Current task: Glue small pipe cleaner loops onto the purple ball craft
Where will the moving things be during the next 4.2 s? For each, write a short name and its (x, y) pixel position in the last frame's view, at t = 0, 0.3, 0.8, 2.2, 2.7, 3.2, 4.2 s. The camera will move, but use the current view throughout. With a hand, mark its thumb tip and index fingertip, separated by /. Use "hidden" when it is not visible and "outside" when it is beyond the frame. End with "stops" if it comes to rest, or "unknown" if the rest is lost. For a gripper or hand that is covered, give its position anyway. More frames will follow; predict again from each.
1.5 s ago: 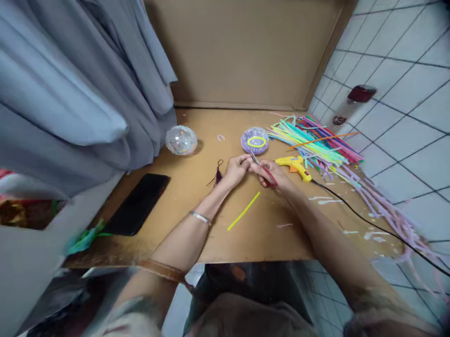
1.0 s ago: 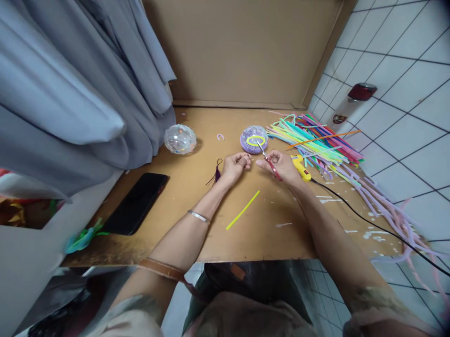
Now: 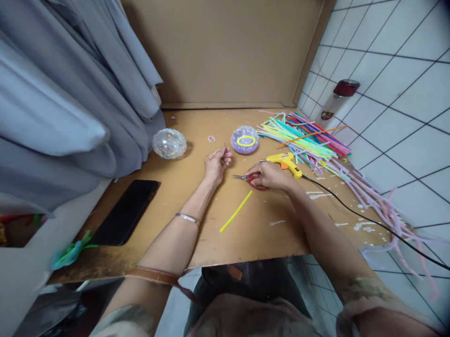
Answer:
red-handled scissors: (250, 179) (258, 187) (261, 189) stops
short dark thread: (226, 149) (243, 164) (243, 169) (245, 169) (245, 170) (244, 167) (242, 163)
left hand: (226, 148)/(228, 151) (245, 157)/(243, 160) (237, 162)/(241, 158) (242, 168)/(243, 169) (241, 168)/(242, 168) unknown
right hand: (254, 182)/(245, 176) (267, 182)/(256, 186) (255, 167)/(250, 166) unknown

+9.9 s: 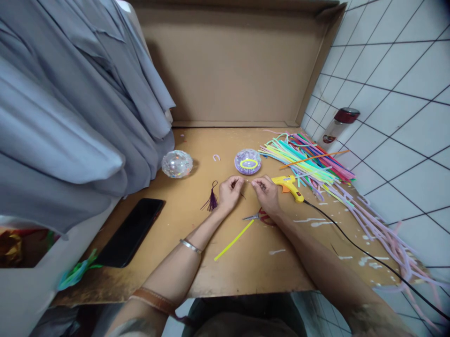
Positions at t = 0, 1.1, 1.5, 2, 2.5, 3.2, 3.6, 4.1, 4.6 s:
bunch of colorful pipe cleaners: (308, 161) (308, 161) (308, 161) (308, 161) (308, 161) (308, 161) (311, 159) (309, 159) (321, 154)
left hand: (242, 179)/(243, 183) (239, 181)/(240, 180) (242, 181)/(243, 184) (242, 185)/(247, 185) (241, 187)/(247, 185) (240, 190)/(248, 190) stops
right hand: (252, 181)/(252, 185) (251, 183)/(246, 184) (249, 182)/(251, 191) (249, 189)/(244, 191) (246, 189)/(243, 190) (268, 190)/(263, 191) (294, 164)/(302, 156) (306, 165)/(313, 161) (319, 154)/(327, 152)

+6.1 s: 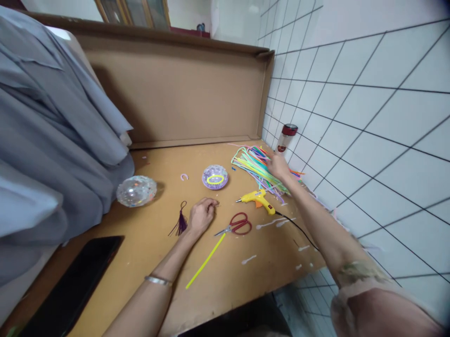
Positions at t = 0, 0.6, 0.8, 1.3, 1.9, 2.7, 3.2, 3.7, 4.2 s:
left hand: (210, 207)/(218, 207) (206, 204)/(213, 203) (204, 201)/(210, 198) (206, 208)/(213, 206) (207, 209)/(212, 209) (205, 202)/(209, 205) (210, 206)/(213, 207) (211, 202)/(215, 205) (213, 202)/(213, 209)
right hand: (268, 162)/(265, 159) (222, 181)/(215, 179) (217, 195)/(212, 195) (222, 206)/(218, 207) (221, 206)/(217, 208) (221, 205)/(219, 207) (219, 203)/(217, 204) (216, 198)/(216, 203) (219, 195)/(219, 200)

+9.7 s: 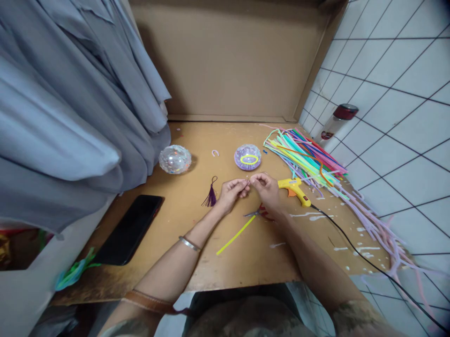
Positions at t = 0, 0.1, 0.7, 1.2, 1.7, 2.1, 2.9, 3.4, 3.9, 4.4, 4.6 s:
yellow hot glue gun: (294, 188) (294, 188) (294, 188) (294, 188) (294, 188) (291, 188) (286, 158) (283, 163) stops
short dark thread: (249, 180) (249, 180) (248, 180) (249, 180) (248, 180) (248, 183) (255, 171) stops
left hand: (249, 182)/(248, 187) (248, 181)/(248, 186) (251, 183)/(248, 188) (249, 182)/(248, 187) (251, 183)/(247, 187) (251, 182)/(247, 186) (257, 171)/(253, 177) stops
right hand: (251, 178)/(251, 183) (251, 178)/(251, 183) (251, 179)/(250, 183) (251, 179)/(250, 182) (256, 176)/(254, 179) (289, 192)/(302, 192) (278, 167)/(290, 164) (278, 170)/(284, 167) stops

